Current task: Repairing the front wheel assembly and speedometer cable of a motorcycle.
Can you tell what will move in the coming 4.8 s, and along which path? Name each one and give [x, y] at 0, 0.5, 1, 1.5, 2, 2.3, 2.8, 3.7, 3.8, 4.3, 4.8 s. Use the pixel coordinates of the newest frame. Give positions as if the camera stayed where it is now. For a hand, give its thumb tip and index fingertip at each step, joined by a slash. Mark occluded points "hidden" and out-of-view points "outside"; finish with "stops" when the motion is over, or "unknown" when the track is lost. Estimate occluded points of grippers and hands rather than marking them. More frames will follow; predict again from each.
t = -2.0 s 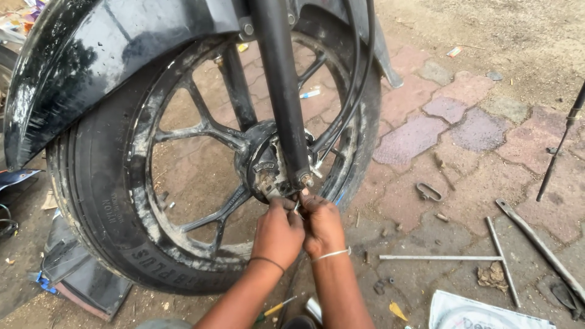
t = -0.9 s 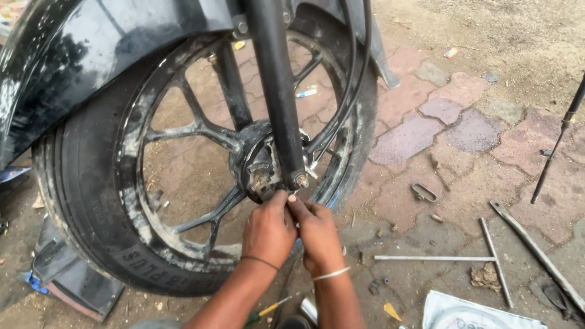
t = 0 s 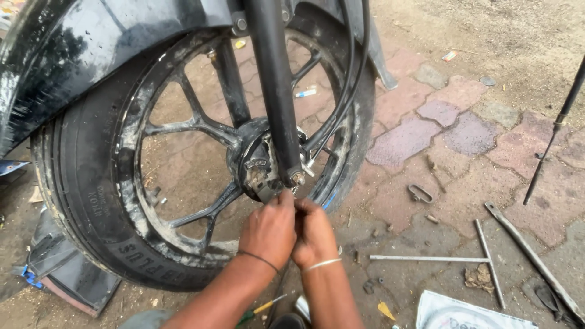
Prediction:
brake cable with threaded rod and spring: [293, 192] [293, 192] [293, 198] [290, 200] [288, 200] [286, 198] [290, 203] [290, 200] [290, 199] [286, 199] [291, 208]
left hand: [285, 215]/[284, 205] [287, 212]/[283, 203] [282, 212]/[281, 205] [283, 216]/[280, 210] [285, 214]/[280, 209] [284, 212]/[279, 211] [283, 218]/[285, 215] [287, 209]/[284, 207] [289, 211]/[287, 211] [283, 205]/[276, 191] [287, 214]/[279, 206]
right hand: [296, 202]/[288, 202] [292, 203]/[282, 202] [291, 203]/[286, 201] [288, 191]/[286, 198] [288, 201]/[278, 202] [286, 199]/[278, 204] [291, 197]/[282, 201] [292, 200]/[275, 210] [293, 201]/[277, 208] [289, 200]/[284, 196] [293, 196]/[289, 196]

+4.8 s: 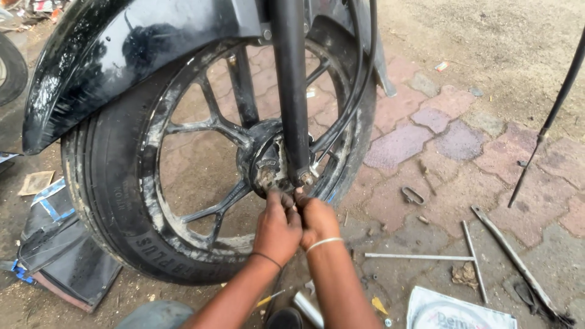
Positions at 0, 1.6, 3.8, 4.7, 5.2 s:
metal drum brake lever arm: [271, 186] [271, 186] [271, 186] [271, 186] [334, 190]
brake cable with threaded rod and spring: [296, 205] [295, 200] [325, 181] [321, 198] [323, 198]
left hand: [293, 210]/[286, 202] [239, 272]/[230, 245] [278, 242]/[282, 236] [298, 203]/[305, 203] [300, 204]/[307, 201]
right hand: [297, 193]/[294, 193] [292, 187]/[290, 196] [318, 181]/[317, 192] [321, 187]/[325, 196] [321, 185]/[319, 193]

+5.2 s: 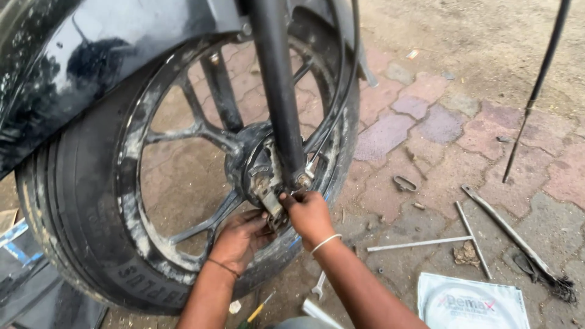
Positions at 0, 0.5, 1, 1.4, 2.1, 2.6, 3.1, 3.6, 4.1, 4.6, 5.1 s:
brake cable with threaded rod and spring: [284, 208] [287, 213] [287, 203] [287, 202] [289, 201] [291, 197] [289, 196] [290, 197] [291, 200] [289, 200] [287, 206]
left hand: [263, 218]/[270, 214] [269, 222]/[276, 222] [265, 226]/[270, 223] [265, 226]/[273, 230] [281, 231]/[275, 220] [283, 226]/[277, 217] [281, 225]/[274, 223] [285, 223]/[278, 220] [287, 220]/[283, 216] [289, 218]/[284, 216] [289, 218]/[286, 223]
right hand: [281, 196]/[281, 204] [283, 200]/[281, 210] [281, 202]/[281, 207] [281, 203]/[281, 210] [282, 200]/[282, 208] [283, 198]/[281, 207] [283, 198]/[281, 208] [282, 197]/[283, 210] [303, 191]/[296, 200] [300, 191]/[295, 192] [291, 192]/[291, 201]

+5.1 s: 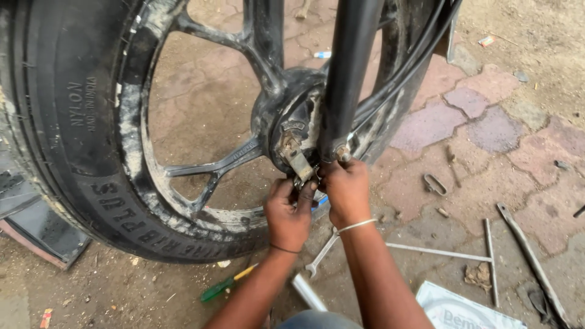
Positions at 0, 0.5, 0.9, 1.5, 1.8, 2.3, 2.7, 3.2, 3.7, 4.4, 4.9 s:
brake cable with threaded rod and spring: [316, 170] [318, 170] [313, 171] [316, 167] [314, 170] [317, 164] [315, 161] [313, 159] [320, 165] [314, 172] [317, 176]
left hand: [314, 185]/[308, 189] [309, 187]/[299, 183] stops
right hand: [325, 156]/[321, 166] [326, 155]/[322, 165] [321, 157]/[316, 164] [327, 159]/[319, 163] [322, 161]/[320, 172] [424, 106]/[397, 106] [414, 64]/[390, 72] [407, 63]/[387, 76] [329, 164]/[322, 168] [317, 159]/[315, 165] [325, 163]/[324, 156]

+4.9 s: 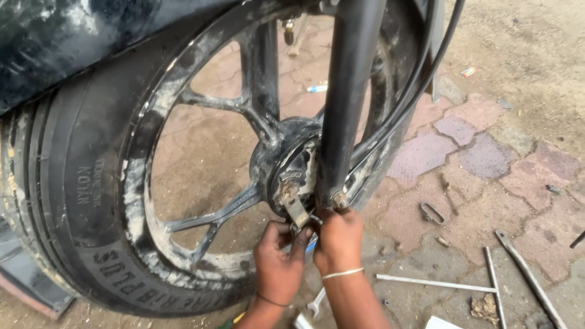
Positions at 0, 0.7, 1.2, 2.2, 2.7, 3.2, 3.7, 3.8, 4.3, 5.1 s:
brake cable with threaded rod and spring: [314, 218] [308, 216] [315, 227] [320, 220] [323, 224] [316, 238] [315, 232] [314, 230] [316, 233] [308, 230]
small silver adjuster nut: hidden hidden hidden [305, 238] hidden hidden hidden hidden [303, 275] [311, 265]
left hand: [308, 232]/[298, 233] [303, 236]/[297, 234] [319, 247]/[318, 236] [314, 239]/[321, 248] [314, 237]/[322, 229] [311, 244]/[315, 226] [310, 236]/[320, 227] [309, 234]/[322, 227] [309, 255]/[312, 243] [310, 233]/[321, 231]
right hand: [321, 208]/[320, 200] [322, 206]/[321, 198] [324, 208]/[322, 206] [317, 225]/[311, 230] [321, 231]/[310, 229] [325, 218]/[316, 222] [320, 210]/[313, 218] [320, 210]/[313, 216] [322, 211]/[315, 212] [320, 216]/[314, 213]

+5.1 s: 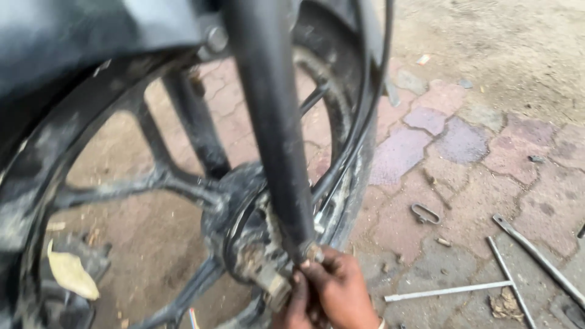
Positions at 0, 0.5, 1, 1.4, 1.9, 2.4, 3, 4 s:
brake cable with threaded rod and spring: [298, 271] [304, 269] [306, 266] [304, 270] [295, 273] [306, 281] [291, 284] [288, 274]
left hand: [299, 278]/[312, 270] [300, 272]/[316, 268] [301, 269]/[315, 269] [305, 285]/[309, 271] [296, 280]/[307, 278] [301, 284]/[308, 283] outside [262, 288]/[265, 281]
right hand: [303, 264]/[297, 261] [310, 268]/[300, 275] [309, 269]/[299, 280] [311, 266]/[301, 271] [307, 261]/[302, 271] [303, 272]/[298, 271] [289, 263]/[299, 258] [283, 262]/[293, 250]

